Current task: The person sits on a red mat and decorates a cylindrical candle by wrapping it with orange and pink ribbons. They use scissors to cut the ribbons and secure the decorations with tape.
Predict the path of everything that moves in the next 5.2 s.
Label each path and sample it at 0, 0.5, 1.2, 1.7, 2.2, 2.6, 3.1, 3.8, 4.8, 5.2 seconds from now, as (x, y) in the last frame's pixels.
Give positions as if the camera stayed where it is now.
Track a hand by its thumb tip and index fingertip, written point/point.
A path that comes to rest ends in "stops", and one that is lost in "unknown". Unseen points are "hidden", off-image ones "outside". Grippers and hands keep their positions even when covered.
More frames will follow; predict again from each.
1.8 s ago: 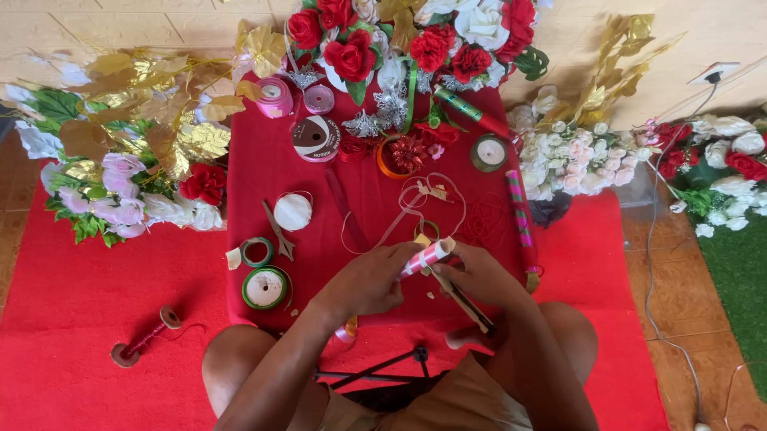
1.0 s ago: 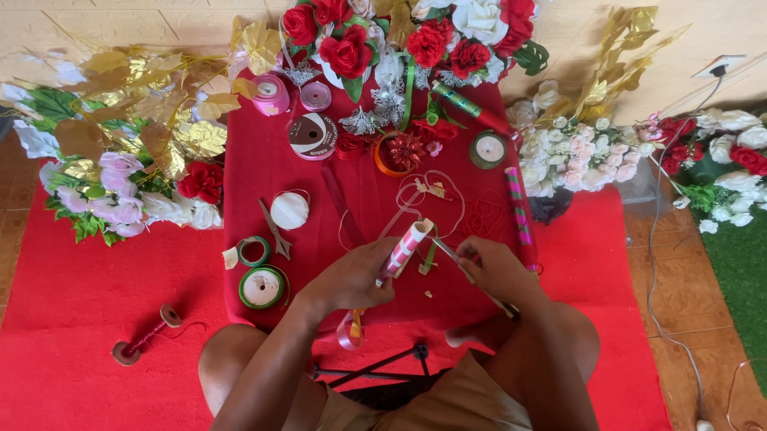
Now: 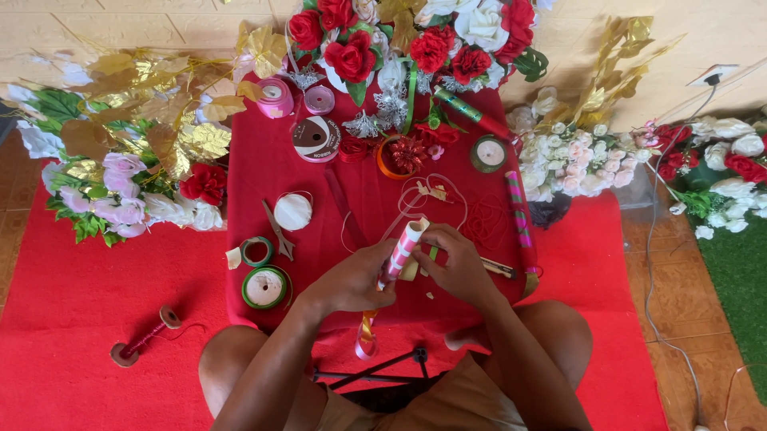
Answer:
candle wrapped in pink and orange ribbons: (388, 274) (386, 286) (385, 275) (380, 260) (376, 255) (380, 254) (386, 257) stops
roll of yellowish tape: (409, 267) (412, 249) (406, 255) (407, 244) (404, 250) (405, 251) (406, 247) stops
left hand: (391, 290)/(400, 269) (386, 304)/(395, 287) (382, 294)/(398, 267) (384, 263)/(385, 236) (380, 259)/(382, 229) (386, 257)/(387, 224) (391, 263)/(397, 224) stops
right hand: (414, 253)/(417, 241) (418, 249)/(423, 239) (446, 226)/(451, 222) (418, 245)/(423, 243) (412, 255)/(418, 249) (405, 266)/(409, 264) (404, 265)/(403, 263) (410, 265)/(408, 259) (402, 263)/(411, 256) (397, 264)/(407, 258)

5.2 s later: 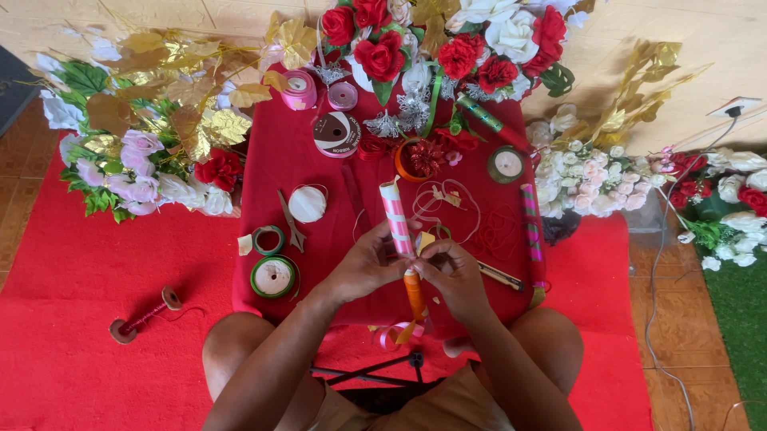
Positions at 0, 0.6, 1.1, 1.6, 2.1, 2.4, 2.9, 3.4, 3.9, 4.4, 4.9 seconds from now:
candle wrapped in pink and orange ribbons: (406, 257) (408, 259) (407, 260) (405, 255) (409, 257) (408, 257) (410, 255) (413, 262) (369, 245) (363, 247) (386, 252)
roll of yellowish tape: (424, 245) (425, 247) (424, 246) (426, 245) (426, 245) (425, 245) (424, 252) (399, 306) (348, 302) (410, 234) (461, 193)
left hand: (410, 266)/(418, 228) (414, 265)/(423, 222) (414, 256)/(421, 223) (414, 253)/(414, 221) (415, 252)/(412, 230) (415, 249)/(415, 229) (415, 251)/(420, 231) (413, 260)/(423, 234) (366, 233)/(378, 210) (362, 234)/(376, 210) (386, 238)/(394, 218)
right hand: (412, 266)/(422, 260) (415, 266)/(427, 260) (411, 268)/(424, 261) (415, 264)/(423, 260) (418, 265)/(430, 248) (420, 263)/(431, 248) (416, 265)/(430, 245) (416, 273)/(417, 249) (384, 308)/(367, 296) (434, 259)/(428, 245) (428, 249)/(428, 233)

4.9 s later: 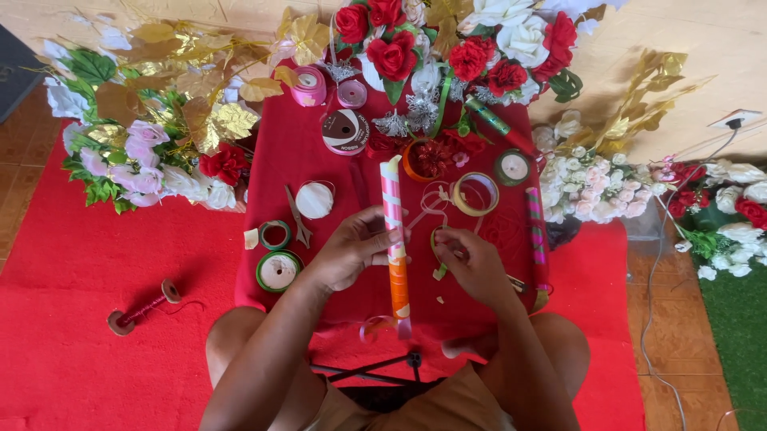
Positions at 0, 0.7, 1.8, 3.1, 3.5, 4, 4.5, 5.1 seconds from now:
candle wrapped in pink and orange ribbons: (397, 250) (417, 256) (416, 255) (421, 260) (422, 259) (423, 259) (479, 227) (529, 138)
left hand: (398, 236)/(405, 217) (420, 245)/(426, 231) (423, 253)/(420, 230) (377, 205)/(381, 199) (372, 199)/(380, 197) (376, 205)/(382, 200) (374, 199)/(388, 203) (443, 185)/(449, 172)
right hand: (436, 249)/(437, 233) (423, 262)/(410, 259) (412, 269)/(408, 269) (408, 267)/(417, 253) (409, 267)/(417, 251) (410, 266)/(417, 250) (471, 236)/(464, 223) (527, 144)/(511, 119)

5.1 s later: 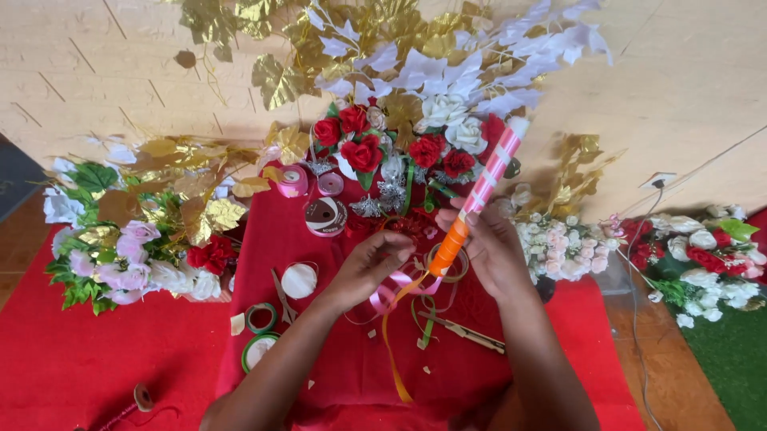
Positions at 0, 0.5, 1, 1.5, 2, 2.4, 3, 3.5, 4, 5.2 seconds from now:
candle wrapped in pink and orange ribbons: (470, 212) (421, 249) (395, 285) (388, 289) (390, 290) (389, 287) (388, 289) (393, 283) (395, 279) (388, 278)
left hand: (407, 255)/(411, 244) (375, 266)/(377, 255) (376, 266)/(383, 245) (382, 272)/(387, 267) (382, 273)/(388, 265) (374, 267)/(382, 255) (371, 266)/(378, 259) (371, 262)/(374, 251) (387, 271)/(395, 266) (371, 261)/(375, 245)
right hand: (468, 217)/(454, 198) (417, 258)/(406, 248) (395, 290)/(380, 288) (388, 296)/(375, 296) (388, 299)/(378, 301) (389, 300)/(380, 297) (386, 301)/(379, 301) (388, 292)/(384, 286) (389, 288)/(385, 280) (391, 295)/(384, 284)

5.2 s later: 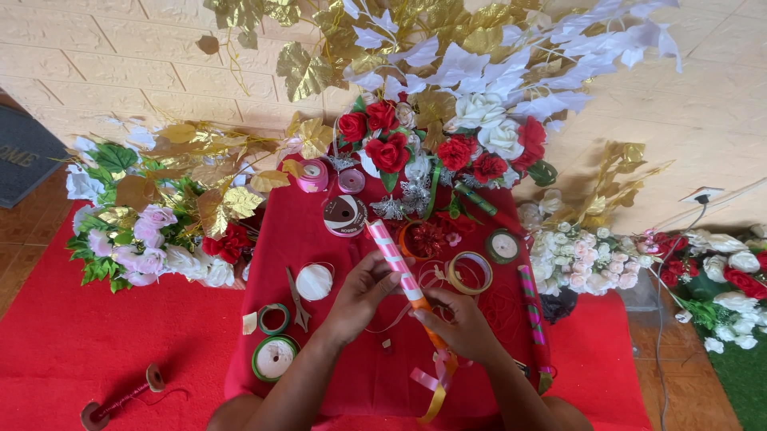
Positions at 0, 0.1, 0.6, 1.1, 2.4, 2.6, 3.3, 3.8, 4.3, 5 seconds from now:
candle wrapped in pink and orange ribbons: (413, 293) (413, 290) (412, 290) (409, 294) (409, 294) (404, 293) (364, 273) (371, 298) (352, 279) outside
left hand: (398, 276)/(403, 257) (400, 276)/(405, 262) (407, 285)/(404, 264) (379, 261)/(388, 248) (391, 271)/(393, 249) (404, 276)/(412, 269) (359, 244)/(366, 242) (372, 271)/(393, 267) (350, 245)/(361, 242) outside
right hand: (416, 312)/(408, 297) (415, 311)/(410, 294) (413, 309)/(414, 285) (411, 314)/(411, 288) (410, 314)/(406, 293) (408, 315)/(403, 299) (441, 306)/(431, 292) (408, 328)/(402, 321) (420, 309)/(384, 341) outside/(443, 416)

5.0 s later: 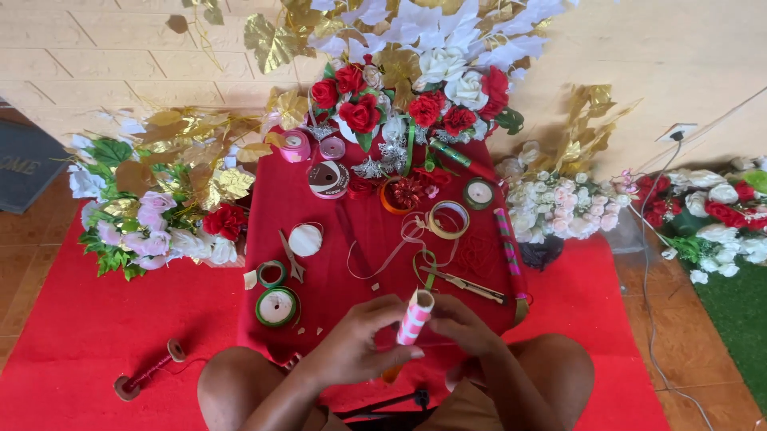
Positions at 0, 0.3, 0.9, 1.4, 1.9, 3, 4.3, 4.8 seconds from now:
candle wrapped in pink and orange ribbons: (405, 338) (419, 375) (530, 322) (513, 295) (470, 276) (402, 292) (392, 285) (379, 284)
left hand: (423, 355)/(430, 319) (439, 396)/(439, 360) (352, 324)/(371, 326) (333, 333)/(348, 331) (350, 310)/(358, 303) (364, 314)/(373, 305) (360, 309)/(371, 301) (365, 315)/(371, 304)
right hand: (429, 322)/(411, 312) (408, 388)/(416, 394) (495, 336)/(486, 312) (480, 306)/(477, 275) (453, 291)/(445, 268) (396, 304)/(402, 275) (390, 300)/(398, 254) (375, 302)/(375, 250)

